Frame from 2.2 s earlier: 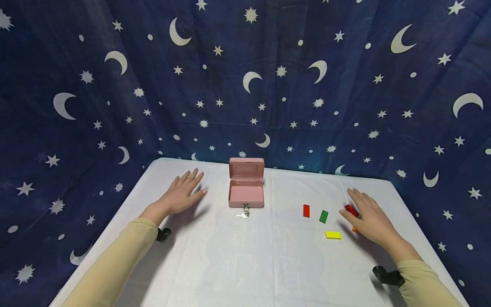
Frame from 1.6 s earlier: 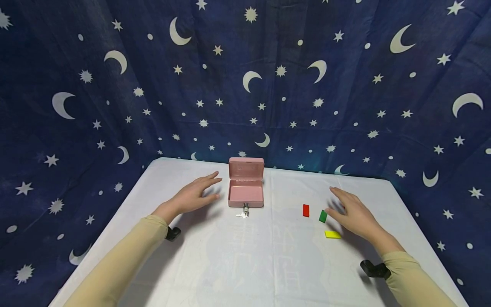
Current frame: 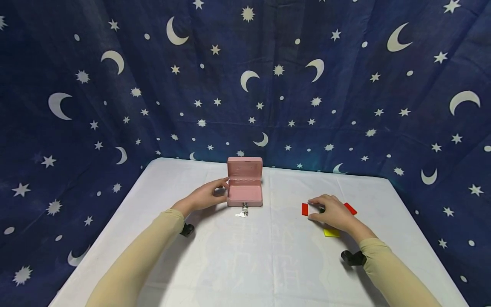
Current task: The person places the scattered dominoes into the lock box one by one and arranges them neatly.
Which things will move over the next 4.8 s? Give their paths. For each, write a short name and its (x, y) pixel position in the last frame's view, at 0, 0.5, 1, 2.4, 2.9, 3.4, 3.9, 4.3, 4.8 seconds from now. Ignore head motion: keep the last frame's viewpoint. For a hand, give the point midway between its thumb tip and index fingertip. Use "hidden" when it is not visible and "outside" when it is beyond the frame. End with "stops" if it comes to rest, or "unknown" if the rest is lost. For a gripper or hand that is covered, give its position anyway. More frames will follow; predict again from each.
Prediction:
red domino: (305, 209) (305, 209) (305, 209) (304, 209) (305, 209) (305, 209) (303, 205) (293, 195) (275, 191)
right hand: (311, 211) (310, 211) (309, 211) (309, 211) (309, 211) (309, 211) (307, 207) (296, 197) (278, 193)

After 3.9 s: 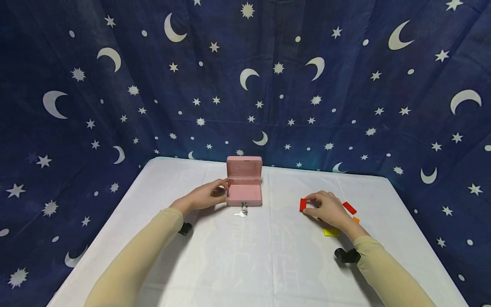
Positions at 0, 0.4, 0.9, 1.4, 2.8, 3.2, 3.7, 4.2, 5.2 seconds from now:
red domino: (303, 205) (293, 195) (275, 190) (262, 188) (233, 191) stops
right hand: (307, 206) (295, 197) (278, 192) (264, 190) (235, 191) (235, 192) (233, 192) (233, 192) (264, 188)

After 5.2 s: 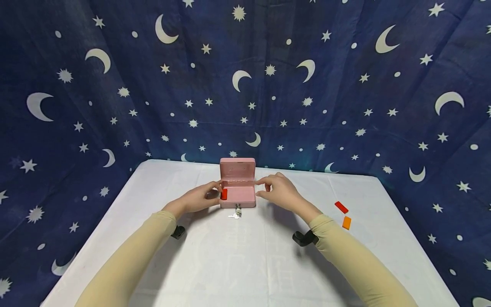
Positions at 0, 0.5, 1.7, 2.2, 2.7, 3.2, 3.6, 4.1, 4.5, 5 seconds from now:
right hand: (258, 189) (283, 189) (322, 211) (322, 215) stops

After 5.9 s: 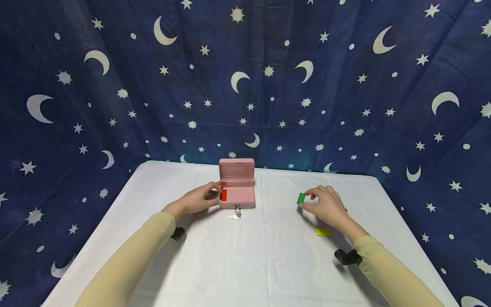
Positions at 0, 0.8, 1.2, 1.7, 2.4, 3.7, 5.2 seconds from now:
green domino: (301, 199) (274, 187) (265, 185) (260, 185) (247, 184) (229, 193) (228, 195)
right hand: (305, 201) (278, 189) (269, 187) (264, 186) (249, 185) (230, 194) (230, 196)

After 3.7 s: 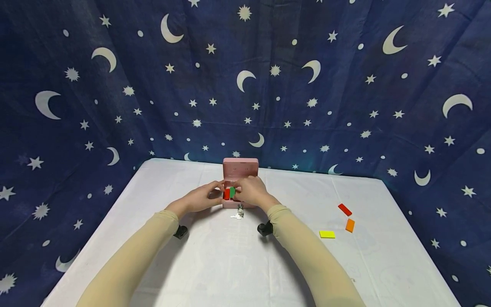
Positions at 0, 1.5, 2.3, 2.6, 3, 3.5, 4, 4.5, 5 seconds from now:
right hand: (234, 193) (234, 196) (251, 192) (275, 193) (304, 195) (337, 200) (355, 209) (354, 215) (348, 209)

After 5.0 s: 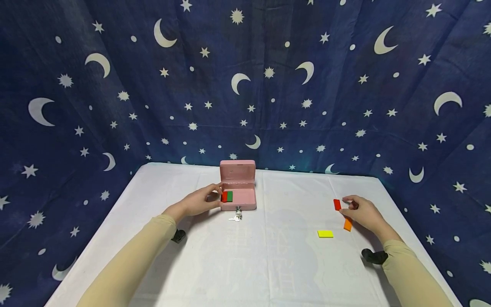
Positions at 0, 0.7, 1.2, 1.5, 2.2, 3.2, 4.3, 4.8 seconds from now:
red domino: (338, 205) (336, 204) (336, 204) (336, 205) (332, 203) (291, 192) (252, 190) (240, 192)
right hand: (345, 208) (341, 207) (341, 207) (342, 207) (336, 205) (295, 193) (255, 191) (243, 193)

